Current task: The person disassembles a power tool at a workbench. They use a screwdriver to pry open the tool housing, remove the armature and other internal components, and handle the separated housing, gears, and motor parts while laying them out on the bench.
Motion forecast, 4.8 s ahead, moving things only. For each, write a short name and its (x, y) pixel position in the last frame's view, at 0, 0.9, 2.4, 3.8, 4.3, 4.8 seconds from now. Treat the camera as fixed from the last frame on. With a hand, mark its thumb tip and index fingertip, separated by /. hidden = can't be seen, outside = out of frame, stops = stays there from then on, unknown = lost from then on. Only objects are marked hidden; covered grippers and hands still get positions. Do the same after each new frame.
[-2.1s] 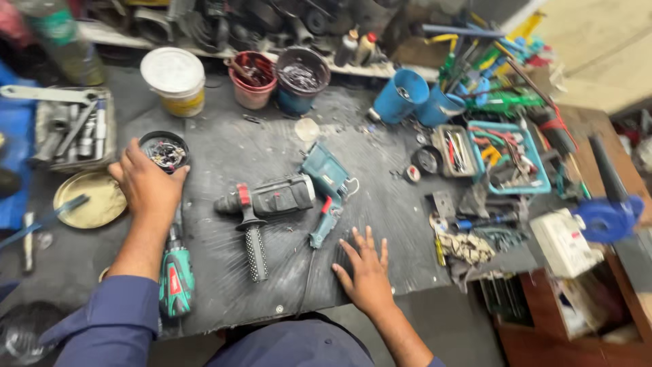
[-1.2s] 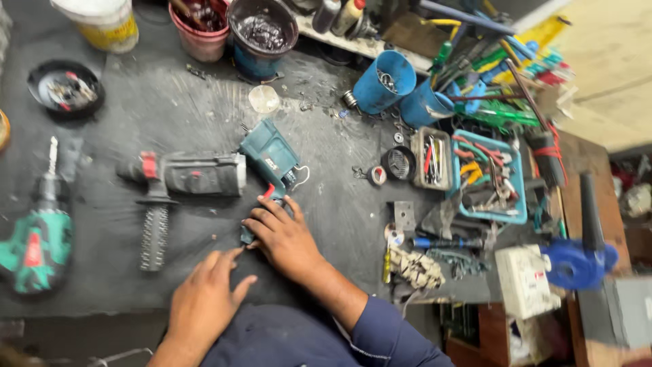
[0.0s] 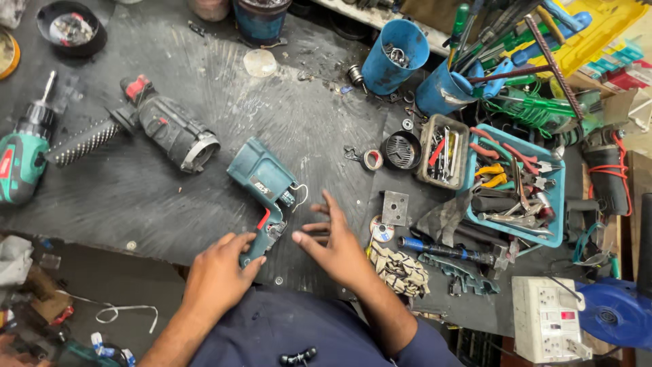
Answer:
teal motor housing with red trigger: (265, 186) (237, 232) (243, 219) (260, 239) (248, 233) (248, 233)
left hand: (261, 261)/(251, 238) (255, 272)/(242, 224) (222, 254)/(215, 251) (242, 268)/(239, 218) (210, 256)/(189, 222) (244, 309)/(224, 252)
right hand: (298, 238)/(324, 193) (290, 290)/(275, 254) (257, 251)/(270, 212) (514, 129)/(523, 124) (581, 94)/(616, 96) (646, 250)/outside

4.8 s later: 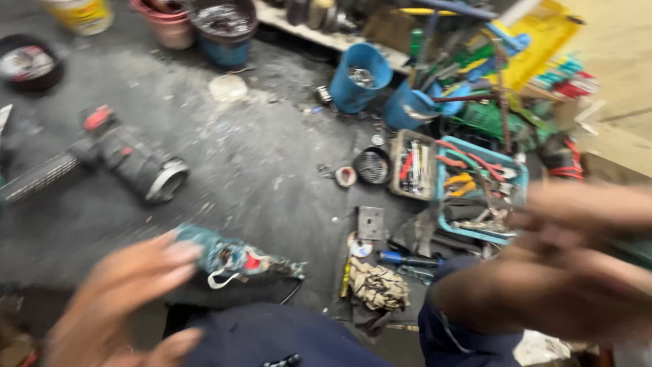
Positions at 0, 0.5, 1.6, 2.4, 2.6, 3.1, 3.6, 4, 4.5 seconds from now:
teal motor housing with red trigger: (222, 255) (222, 255) (207, 256) (206, 255) (203, 252) (205, 255) (244, 263) (258, 257) (189, 239)
long green-handled screwdriver: (627, 250) (52, 269) (124, 275) (163, 232) (138, 250) (107, 218) (91, 239) (75, 261) (49, 297)
left hand: (199, 332)/(174, 272) outside outside (24, 252)/(43, 309) (26, 255)/(39, 315) outside (14, 191)/(95, 184) (4, 202)/(72, 255) (100, 239)/(149, 271)
right hand: (577, 236)/outside (233, 256)/(228, 199) (222, 285)/(226, 233) (228, 282)/(226, 233) (230, 251)/(221, 233) (232, 253)/(233, 258) (231, 269)/(241, 256) (241, 268)/(242, 251) (240, 267)/(236, 252)

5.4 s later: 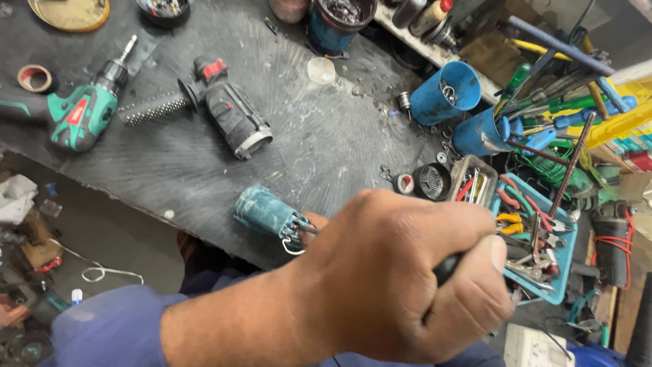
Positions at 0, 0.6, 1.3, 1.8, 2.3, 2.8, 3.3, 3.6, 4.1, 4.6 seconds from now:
teal motor housing with red trigger: (271, 214) (269, 214) (273, 216) (269, 209) (293, 183) (300, 191) (303, 189) (303, 186) (311, 207) (314, 209)
long green-handled screwdriver: (444, 269) (480, 284) (170, 226) (85, 168) (153, 241) (194, 255) (210, 258) (214, 262) (226, 276) (235, 271)
motor armature with fan: hidden hidden hidden hidden (284, 185) (298, 181) (299, 178) (297, 174) (308, 195) (327, 193)
left hand: (494, 256)/(446, 277) (523, 279)/(463, 286) (60, 219)/(100, 237) (15, 172)/(18, 170) (114, 270)/(123, 231) (140, 293)/(161, 266) (153, 308)/(169, 280) (171, 308)/(180, 281) (182, 329)/(188, 302) (183, 329)/(202, 293)
right hand: (300, 234)/(294, 224) (303, 232)/(295, 223) (300, 227)/(292, 218) (224, 270)/(227, 219) (296, 207)/(304, 160) (283, 208)/(312, 166) (284, 204)/(312, 164) (282, 199)/(318, 163) (304, 226)/(319, 177) (306, 213)/(333, 177)

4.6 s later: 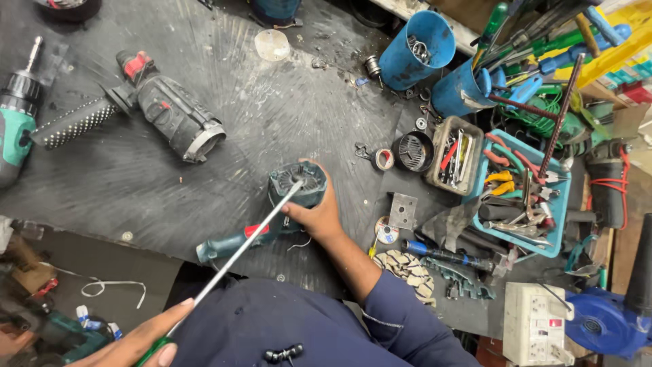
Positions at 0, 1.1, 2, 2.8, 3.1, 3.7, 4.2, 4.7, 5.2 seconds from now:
long green-handled screwdriver: (218, 276) (205, 264) (190, 265) (208, 276) (198, 284) (156, 280) (180, 247) (219, 262) (241, 234)
motor armature with fan: (300, 181) (311, 186) (304, 173) (309, 184) (311, 190) (319, 198) (311, 192) (307, 177) (307, 159)
left hand: (170, 347)/(185, 306) (161, 318)/(168, 273) (144, 336)/(152, 291) (165, 340)/(182, 306) (155, 345)/(177, 314) (100, 335)/(126, 290) (126, 288)/(153, 251) (183, 324)/(189, 291) (217, 287)/(218, 257)
right hand: (280, 208)/(305, 163) (277, 205)/(299, 160) (272, 202)/(292, 162) (287, 218)/(299, 166) (288, 218)/(301, 165) (291, 224)/(301, 168) (294, 217)/(303, 165) (291, 215)/(301, 170) (289, 220)/(296, 170)

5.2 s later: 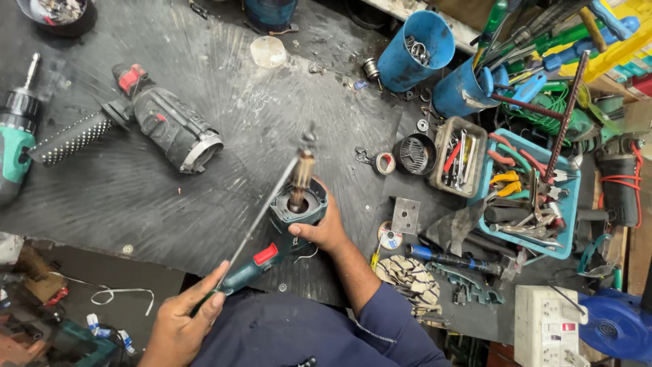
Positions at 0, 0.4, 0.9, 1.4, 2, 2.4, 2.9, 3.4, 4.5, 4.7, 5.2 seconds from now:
teal motor housing with red trigger: (293, 216) (293, 218) (297, 255) (290, 286) (311, 275) (312, 277) (309, 279) (309, 276) outside outside outside
long green-handled screwdriver: (242, 245) (214, 225) (223, 218) (237, 200) (237, 200) (237, 200) (237, 200) (237, 200) (237, 200) (237, 200) (241, 216)
motor armature with fan: (304, 171) (288, 167) (288, 167) (288, 167) (288, 167) (302, 223) (292, 192) (285, 179) stops
dark gray plastic baffle ring: (297, 205) (297, 206) (302, 248) (293, 280) (240, 212) (264, 132) stops
left hand: (221, 298)/(222, 267) (204, 279)/(200, 247) (194, 284)/(193, 249) (244, 316)/(279, 283) (222, 264)/(236, 218) (267, 269)/(263, 222) (248, 202)/(244, 186) (253, 274)/(254, 260) (132, 360)/(154, 302) (120, 362)/(144, 309) (113, 365)/(123, 320)
right hand: (292, 228)/(298, 177) (294, 231)/(297, 177) (303, 293)/(297, 210) (285, 325)/(283, 250) (308, 313)/(315, 238) (304, 318)/(314, 240) (301, 320)/(310, 242) (298, 313)/(311, 239) outside/(165, 320) outside/(127, 324) (209, 278)/(237, 256)

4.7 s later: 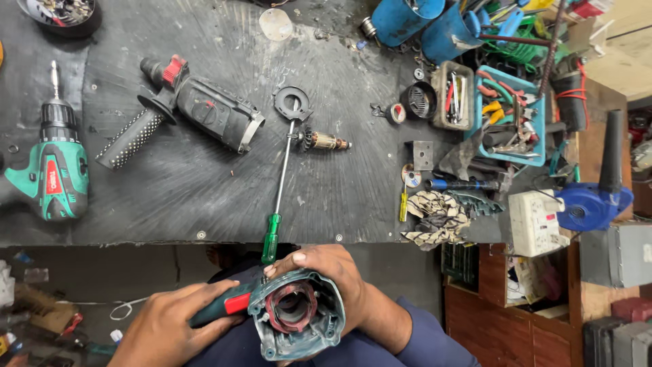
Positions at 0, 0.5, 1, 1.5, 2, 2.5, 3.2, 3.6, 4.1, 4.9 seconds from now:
teal motor housing with red trigger: (292, 311) (283, 327) (251, 275) (305, 213) (375, 252) (385, 251) (363, 249) (369, 250) (380, 262) (361, 257)
long green-handled screwdriver: (281, 183) (282, 185) (236, 163) stops
left hand: (230, 324)/(235, 277) (228, 327)/(225, 289) (218, 335)/(228, 310) (242, 267)/(250, 328) (364, 287)/(355, 261) (369, 294)/(368, 268) (375, 254)/(337, 190) (383, 262)/(359, 208) (390, 304)/(387, 271) (352, 284)/(356, 266)
right hand: (283, 353)/(296, 259) (273, 244)/(287, 221) (288, 296)/(274, 231) (315, 268)/(365, 193) (359, 276)/(369, 222) (359, 277)/(367, 226) (358, 273)/(358, 219) (357, 272)/(363, 220) (363, 285)/(372, 235) (354, 282)/(358, 233)

